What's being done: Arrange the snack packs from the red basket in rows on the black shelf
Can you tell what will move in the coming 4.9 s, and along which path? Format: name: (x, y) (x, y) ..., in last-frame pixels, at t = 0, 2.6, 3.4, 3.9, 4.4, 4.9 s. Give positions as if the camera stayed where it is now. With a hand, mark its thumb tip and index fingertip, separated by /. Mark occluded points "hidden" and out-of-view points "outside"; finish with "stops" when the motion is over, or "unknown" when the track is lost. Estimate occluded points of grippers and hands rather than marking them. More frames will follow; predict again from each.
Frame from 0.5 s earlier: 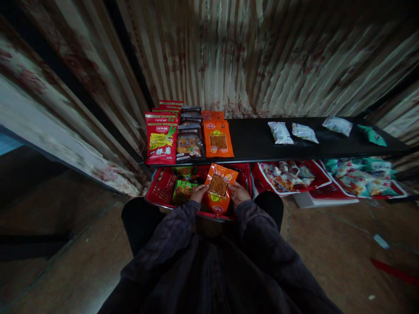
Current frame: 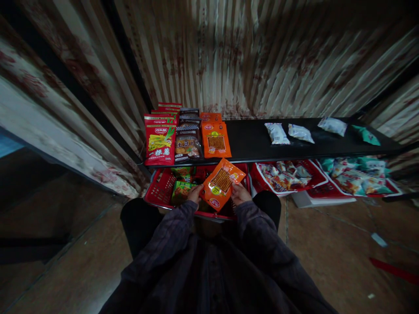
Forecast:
right hand: (230, 184)/(233, 180) (229, 180)/(228, 180) (229, 179)/(230, 177) (230, 179)/(231, 177) (229, 178)/(229, 175) (220, 181)/(220, 179)

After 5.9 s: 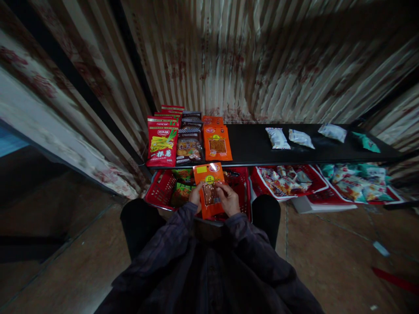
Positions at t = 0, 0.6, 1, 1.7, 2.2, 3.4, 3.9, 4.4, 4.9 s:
orange snack stick pack: (211, 190) (213, 189) (217, 186) (219, 183) (219, 183) (222, 183) (229, 186) (232, 188) (229, 191)
left hand: (204, 179)/(209, 180) (203, 177)/(211, 178) (207, 179)/(212, 177) (210, 187)/(212, 179) (211, 186)/(212, 179) (218, 187)/(219, 181) (222, 185)/(227, 181) (227, 195)/(230, 188) (226, 201)/(228, 185)
right hand: (217, 188)/(215, 185) (225, 187)/(224, 185) (229, 184)/(230, 183) (231, 182)/(232, 181) (232, 183)/(232, 181) (227, 185)/(227, 178) unknown

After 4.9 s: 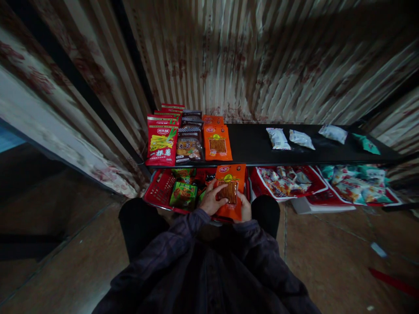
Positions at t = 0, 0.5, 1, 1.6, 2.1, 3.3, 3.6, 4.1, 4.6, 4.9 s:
orange snack stick pack: (228, 191) (227, 192) (227, 187) (226, 178) (222, 159) (217, 146) stops
left hand: (226, 201)/(227, 186) (222, 199)/(214, 181) (220, 192)/(214, 189) (216, 181)/(214, 179) (213, 160)/(211, 152) (207, 148)/(208, 140) (206, 149)/(208, 142) (212, 152)/(210, 144) (215, 154)/(211, 146) (214, 154)/(211, 145)
right hand: (235, 192)/(229, 189) (236, 193)/(235, 191) (235, 187)/(233, 184) (235, 177)/(232, 174) (230, 156)/(228, 154) unknown

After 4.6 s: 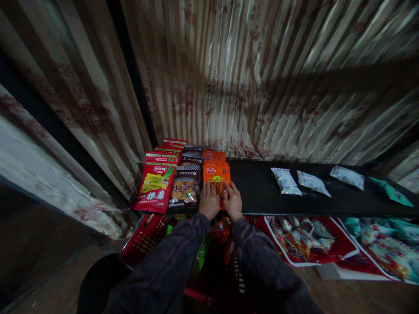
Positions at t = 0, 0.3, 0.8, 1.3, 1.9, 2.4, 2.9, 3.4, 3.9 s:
right hand: (226, 191)/(224, 185) (224, 191)/(224, 184) (224, 190)/(223, 184) (224, 190)/(224, 183) (224, 190)/(224, 183) (224, 190)/(223, 184) (225, 189)/(225, 183) (227, 190)/(226, 183) (226, 203)/(226, 195)

